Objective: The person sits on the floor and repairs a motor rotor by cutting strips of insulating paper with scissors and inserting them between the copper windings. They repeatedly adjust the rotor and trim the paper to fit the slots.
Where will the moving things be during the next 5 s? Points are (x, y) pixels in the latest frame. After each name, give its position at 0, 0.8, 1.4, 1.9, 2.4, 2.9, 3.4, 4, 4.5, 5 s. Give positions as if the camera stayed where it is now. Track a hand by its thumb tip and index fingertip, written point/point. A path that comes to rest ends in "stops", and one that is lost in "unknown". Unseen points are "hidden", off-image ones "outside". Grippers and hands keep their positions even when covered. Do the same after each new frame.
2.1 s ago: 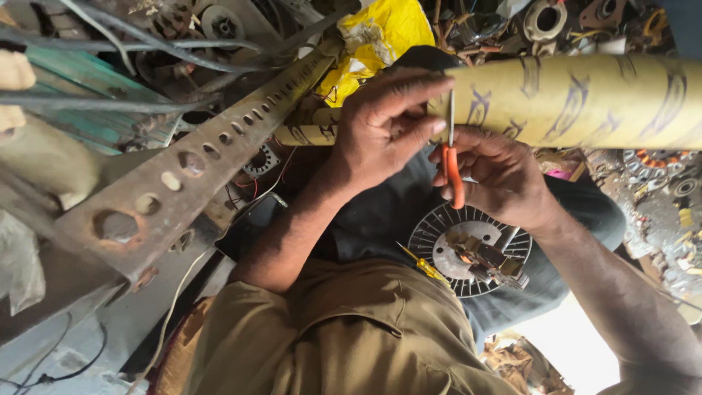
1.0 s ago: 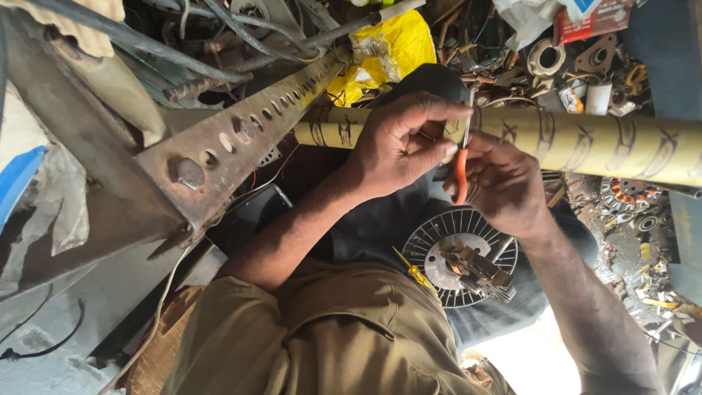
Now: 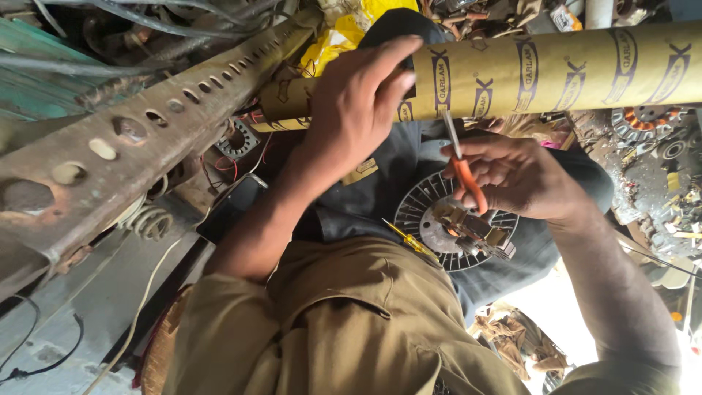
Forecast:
orange-handled scissors: (461, 167) (448, 137) (448, 144) (450, 133) (456, 123) (456, 123) (497, 149) (470, 141) (467, 144) (460, 137)
roll of yellow printed insulating paper: (505, 77) (501, 61) (496, 68) (509, 69) (506, 73) (495, 80) (495, 80) (514, 67) (513, 67) (524, 66)
small yellow paper strip: hidden hidden hidden hidden (439, 79) (429, 101) (398, 134) (370, 163) stops
left hand: (410, 76)/(416, 50) (427, 80)/(433, 47) (429, 83)/(437, 48) (433, 93)/(446, 57) (439, 106)/(449, 68) (430, 120)/(440, 85) (388, 166)/(383, 155) (451, 67)/(460, 46) (445, 73)/(456, 40) (442, 81)/(451, 44)
right hand: (473, 198)/(452, 149) (458, 176)/(438, 119) (448, 170)/(437, 124) (452, 162)/(446, 116) (449, 159)/(444, 110) (450, 154)/(447, 103) (496, 185)/(497, 125) (481, 180)/(461, 129) (481, 180)/(459, 133) (479, 171)/(449, 122)

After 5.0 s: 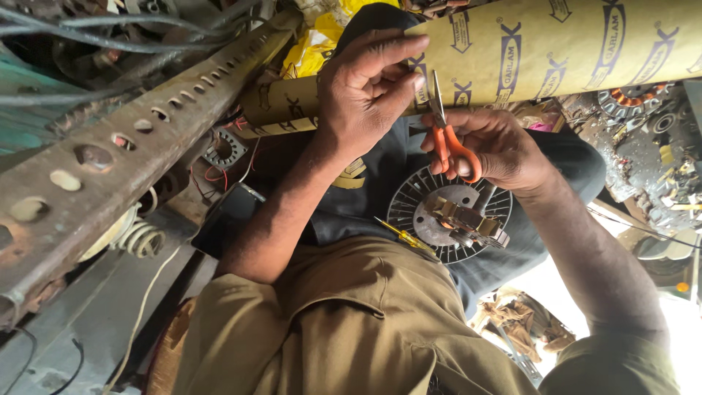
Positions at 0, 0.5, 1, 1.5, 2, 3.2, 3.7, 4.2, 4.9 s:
orange-handled scissors: (444, 134) (441, 133) (438, 134) (436, 129) (437, 122) (571, 212) (491, 252) (427, 252) (424, 246)
roll of yellow printed insulating paper: (494, 57) (499, 64) (517, 61) (522, 64) (541, 62) (476, 27) outside outside outside
small yellow paper strip: (348, 183) (348, 183) (348, 183) (348, 183) (348, 183) (348, 183) (348, 183) (348, 183) (345, 151)
small yellow paper strip: (354, 169) (354, 169) (354, 169) (354, 169) (354, 169) (354, 169) (354, 169) (354, 169) (350, 142)
small yellow paper strip: hidden hidden hidden hidden hidden hidden hidden (461, 46) (436, 250)
left hand: (419, 80)/(422, 43) (422, 92)/(428, 57) (421, 97)/(428, 60) (421, 107)/(429, 70) (421, 117)/(428, 79) (404, 72)/(395, 38) unknown
right hand: (466, 166)/(433, 120) (449, 170)/(434, 122) (440, 168)/(429, 122) (438, 163)/(428, 114) (439, 160)/(428, 108) (552, 230)/(583, 203) (485, 273)/(499, 247) (440, 275)/(436, 257) (447, 255)/(450, 246)

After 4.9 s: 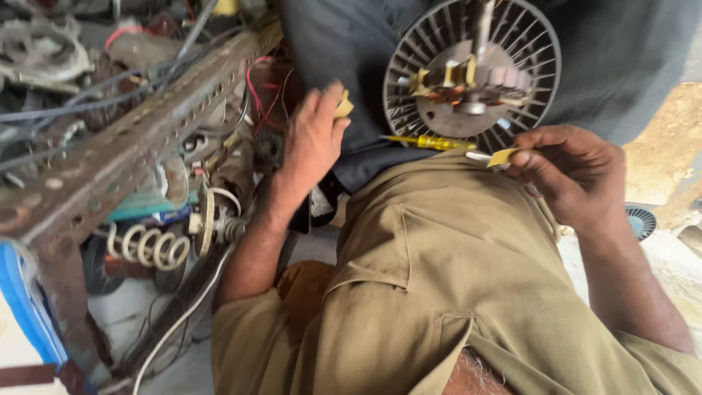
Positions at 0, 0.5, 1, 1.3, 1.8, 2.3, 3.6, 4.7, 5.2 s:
motor rotor with shaft and copper windings: (472, 80) (472, 80) (472, 80) (472, 80) (472, 80) (472, 80) (495, 98) (534, 101) (472, 79)
small yellow paper strip: (501, 158) (477, 171) (491, 151) (479, 127) (489, 105) (487, 96) hidden hidden (503, 80)
right hand: (521, 158)/(520, 145) (499, 172)/(500, 159) (510, 155)/(518, 139) (498, 133)/(505, 120) (496, 123)/(507, 109) (488, 110)/(505, 87) (506, 100)/(543, 34) (498, 101)/(524, 54) (499, 97)/(521, 72)

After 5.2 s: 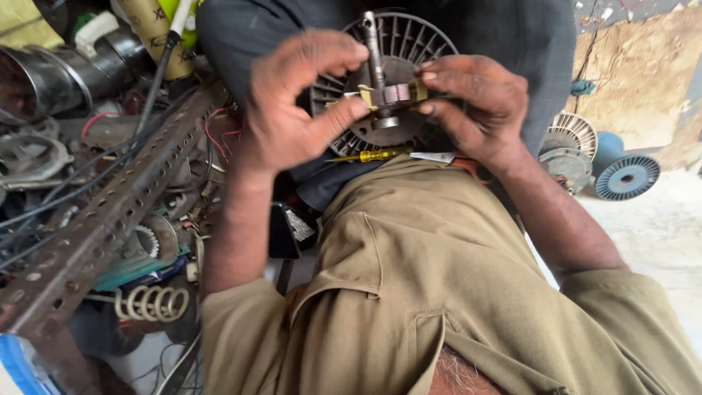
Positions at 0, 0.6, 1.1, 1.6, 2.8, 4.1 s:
motor rotor with shaft and copper windings: (384, 97) (371, 101) (399, 92) (406, 81) (344, 115) (366, 110)
small yellow paper strip: (418, 88) (378, 100) hidden hidden hidden hidden
left hand: (369, 102)/(359, 53) (359, 84)/(355, 51) (381, 107)/(372, 105) (391, 107)/(377, 97) (388, 120)/(367, 101) (381, 113)/(375, 101)
right hand: (421, 103)/(430, 77) (389, 117)/(400, 60) (396, 116)/(407, 62) (402, 104)/(405, 62) (378, 125)/(379, 95) (404, 111)/(422, 83)

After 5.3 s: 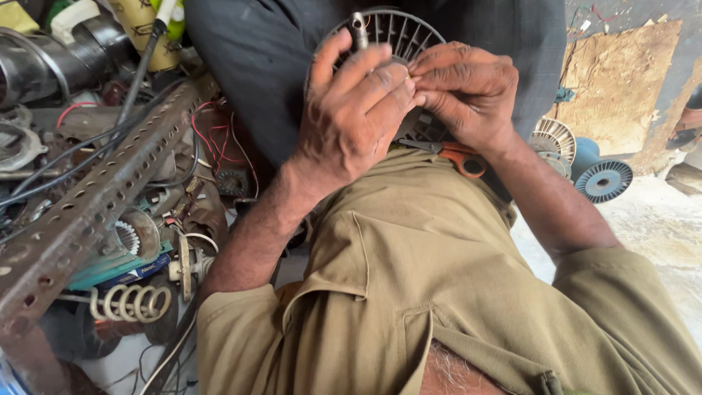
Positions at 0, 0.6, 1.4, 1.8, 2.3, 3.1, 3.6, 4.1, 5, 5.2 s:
motor rotor with shaft and copper windings: (384, 88) (374, 114) (356, 113) (344, 93) (351, 80) (355, 104) (362, 99) (346, 117) stops
left hand: (422, 96)/(413, 83) (375, 124)/(373, 117) (350, 127)/(321, 88) (328, 77)/(310, 41) (350, 72)/(340, 61) (373, 122)/(351, 71) (362, 114)/(360, 99) (379, 45)/(358, 52) (364, 70)/(359, 56) (390, 145)/(383, 138)
right hand: (413, 98)/(417, 85) (403, 113)/(409, 96) (404, 110)/(405, 92) (415, 90)/(407, 76) (418, 98)/(415, 84) (406, 106)/(381, 88) (461, 117)/(448, 110) (409, 12)/(412, 9) (444, 54)/(443, 55) (490, 39)/(501, 38)

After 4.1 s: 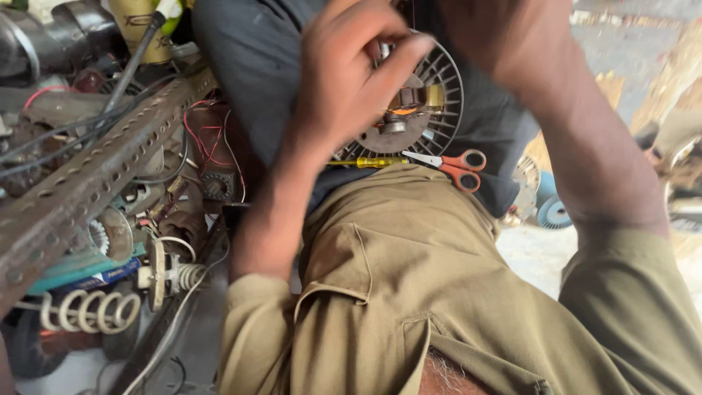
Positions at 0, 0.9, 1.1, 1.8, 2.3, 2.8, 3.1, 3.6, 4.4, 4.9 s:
left hand: (417, 42)/(394, 46) (396, 66)/(390, 52) (416, 142)/(407, 135) (428, 108)/(414, 97) (399, 125)/(399, 117) (415, 68)/(389, 66) (386, 76)/(390, 63) (400, 86)/(397, 73) (397, 122)/(402, 110) (394, 88)/(382, 76)
right hand: (436, 17)/(439, 14) (475, 56)/(477, 56) (519, 46)/(530, 46) (455, 56)/(462, 53) (397, 25)/(400, 16) outside (446, 181)/(432, 168) (420, 120)/(410, 105) (438, 99)/(434, 87) (460, 58)/(487, 62)

